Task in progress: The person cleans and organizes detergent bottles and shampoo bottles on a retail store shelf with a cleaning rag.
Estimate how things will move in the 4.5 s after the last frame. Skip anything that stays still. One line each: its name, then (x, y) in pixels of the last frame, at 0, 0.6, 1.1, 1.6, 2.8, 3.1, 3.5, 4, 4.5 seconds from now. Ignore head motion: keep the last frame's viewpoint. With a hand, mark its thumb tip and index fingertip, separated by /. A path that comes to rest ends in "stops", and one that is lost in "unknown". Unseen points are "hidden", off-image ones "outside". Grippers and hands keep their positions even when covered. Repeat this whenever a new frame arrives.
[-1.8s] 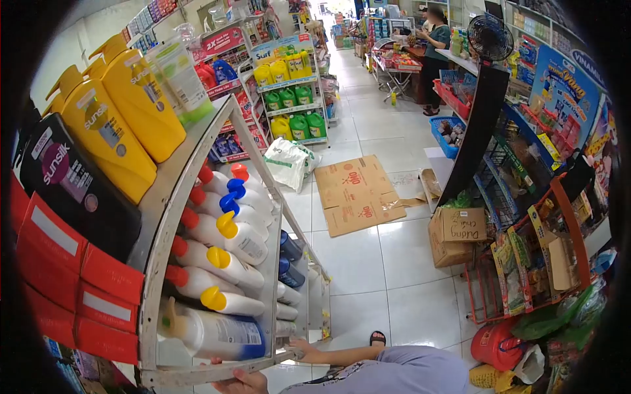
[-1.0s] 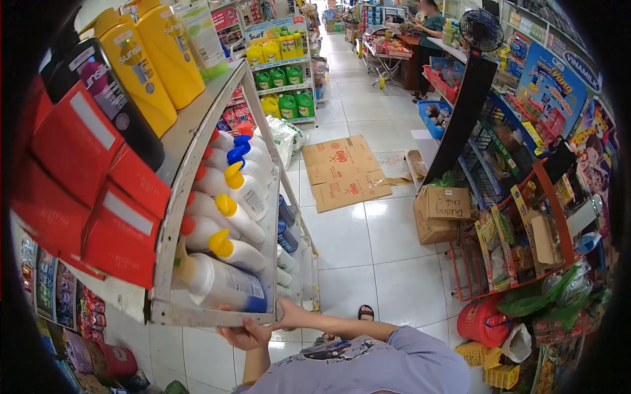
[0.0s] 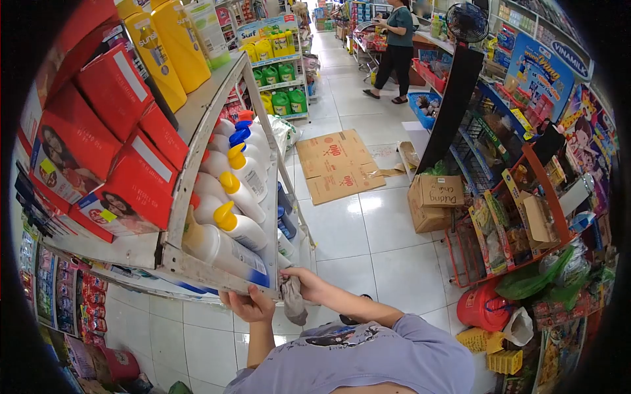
grey cleaning rag: (293, 298) (302, 243) (289, 208) (281, 266) (246, 308) (185, 312) (183, 293) (216, 284) (250, 294)
left hand: (248, 288)/(226, 292) (248, 290)/(225, 295) (248, 290)/(226, 298) (248, 290)/(228, 295) (250, 314)/(217, 283) (239, 306)/(226, 281) (244, 332)/(209, 296) (258, 319)/(201, 294) (269, 311)/(232, 294)
right hand: (282, 272)/(278, 274) (315, 212)/(293, 221) (283, 193)/(283, 195) (284, 242)/(279, 243) (252, 312)/(242, 291) (184, 350)/(170, 334) (172, 292)/(189, 278) (207, 290)/(231, 266) (236, 296)/(257, 282)

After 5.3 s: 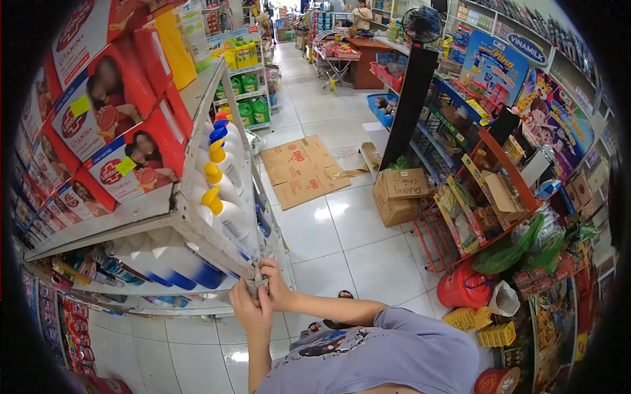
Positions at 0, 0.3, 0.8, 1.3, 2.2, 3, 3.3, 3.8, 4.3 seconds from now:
grey cleaning rag: (256, 283) (262, 284) (280, 304) (284, 329) (284, 256) (266, 271) (260, 271) (231, 250) (261, 276)
left hand: (263, 290)/(244, 279) (262, 291)/(247, 283) (265, 305)/(263, 301) (262, 332)/(261, 331) (232, 294)/(217, 274) (226, 247)/(196, 229) (216, 261)/(197, 237) (194, 311)/(140, 274) (204, 260)/(205, 228)
right hand: (251, 294)/(259, 271) (256, 298)/(257, 267) (287, 312)/(280, 302) (288, 328)/(274, 320) (293, 240)/(292, 221) (261, 281)/(261, 264) (252, 257)/(246, 241) (207, 200)/(206, 187) (260, 268)/(258, 265)

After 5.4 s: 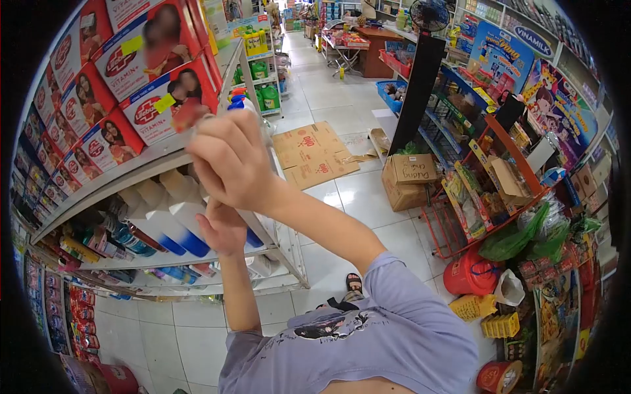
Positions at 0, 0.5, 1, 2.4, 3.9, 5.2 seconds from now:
grey cleaning rag: (200, 133) (273, 236) (220, 156) (255, 207) (273, 218) (273, 207)
left hand: (190, 221)/(219, 180) (191, 217)/(227, 166) (188, 216)/(215, 179) (204, 208)/(224, 170) (212, 206)/(227, 172) (225, 214)/(230, 174)
right hand: (200, 162)/(194, 153) (265, 251)/(264, 250) (213, 201)/(211, 193) (249, 223)/(249, 220) (267, 229)/(274, 228) (255, 239)/(258, 236)

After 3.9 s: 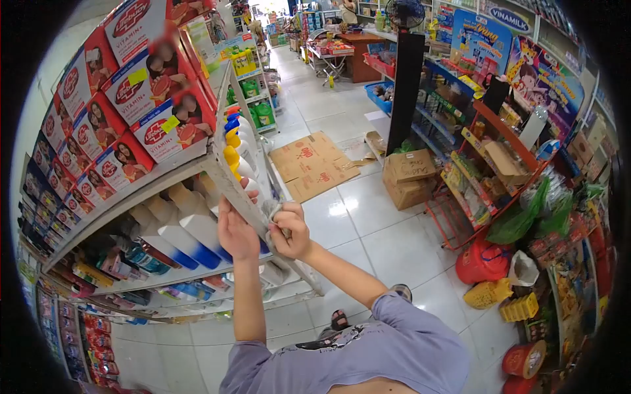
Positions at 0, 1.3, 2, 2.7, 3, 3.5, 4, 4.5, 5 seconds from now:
grey cleaning rag: (275, 219) (275, 210) (287, 237) (279, 227) (285, 237) (283, 231) (280, 225) stops
left hand: (219, 212)/(230, 181) (231, 217)/(232, 183) (244, 222)/(231, 183) stops
right hand: (271, 230)/(276, 227) (262, 242)/(263, 238) (279, 260)/(278, 253) (274, 254)/(272, 249) (280, 259)/(277, 256) (280, 258)/(275, 252) stops

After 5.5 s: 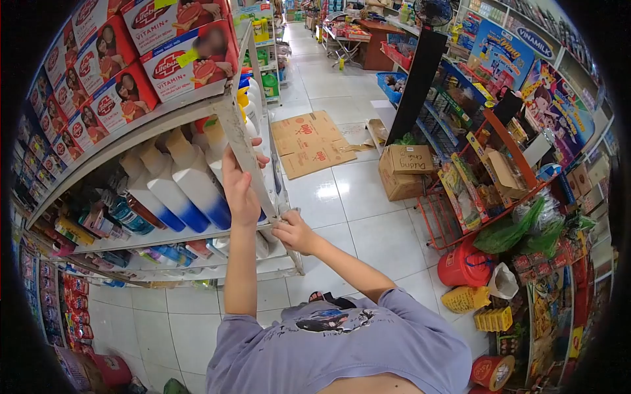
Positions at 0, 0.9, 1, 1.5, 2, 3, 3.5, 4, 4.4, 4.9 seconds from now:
grey cleaning rag: (282, 218) (280, 186) (268, 197) (271, 195) (275, 208) (265, 187) (263, 196) (272, 216) (268, 213) (262, 191)
right hand: (280, 235)/(275, 231) (276, 198)/(283, 193) (267, 201)/(273, 193) (274, 199)/(281, 182) (275, 217)/(278, 207) (264, 188)/(268, 171) (268, 180)/(268, 164) (279, 195)/(276, 185) (273, 194)/(270, 183) (269, 182)/(265, 167)

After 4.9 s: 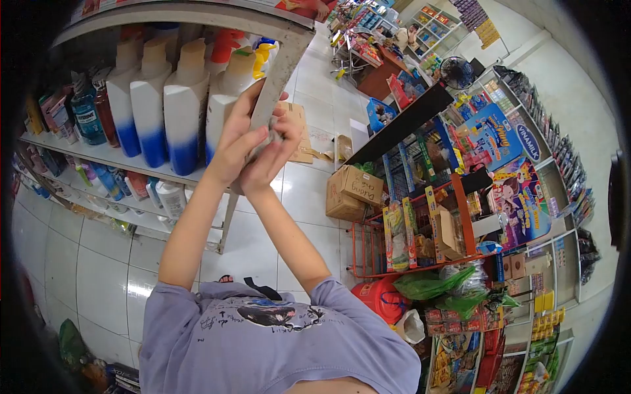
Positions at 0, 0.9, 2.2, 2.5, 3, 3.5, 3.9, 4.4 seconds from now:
grey cleaning rag: (258, 150) (248, 170) hidden hidden (295, 89) (278, 108) (266, 135) (246, 184)
left hand: (265, 132)/(269, 82) (258, 132)/(270, 82) (410, 149)/(405, 124) (259, 99)/(249, 79) (267, 125)/(264, 94) (249, 160)/(233, 112) (240, 171)/(217, 110) (283, 131)/(260, 72)
right hand: (275, 143)/(273, 127) (261, 163)/(266, 147) outside (298, 391)/(288, 388) (316, 92)/(338, 85) (250, 100)/(295, 87) (241, 128)/(278, 120) (230, 179)/(254, 173)

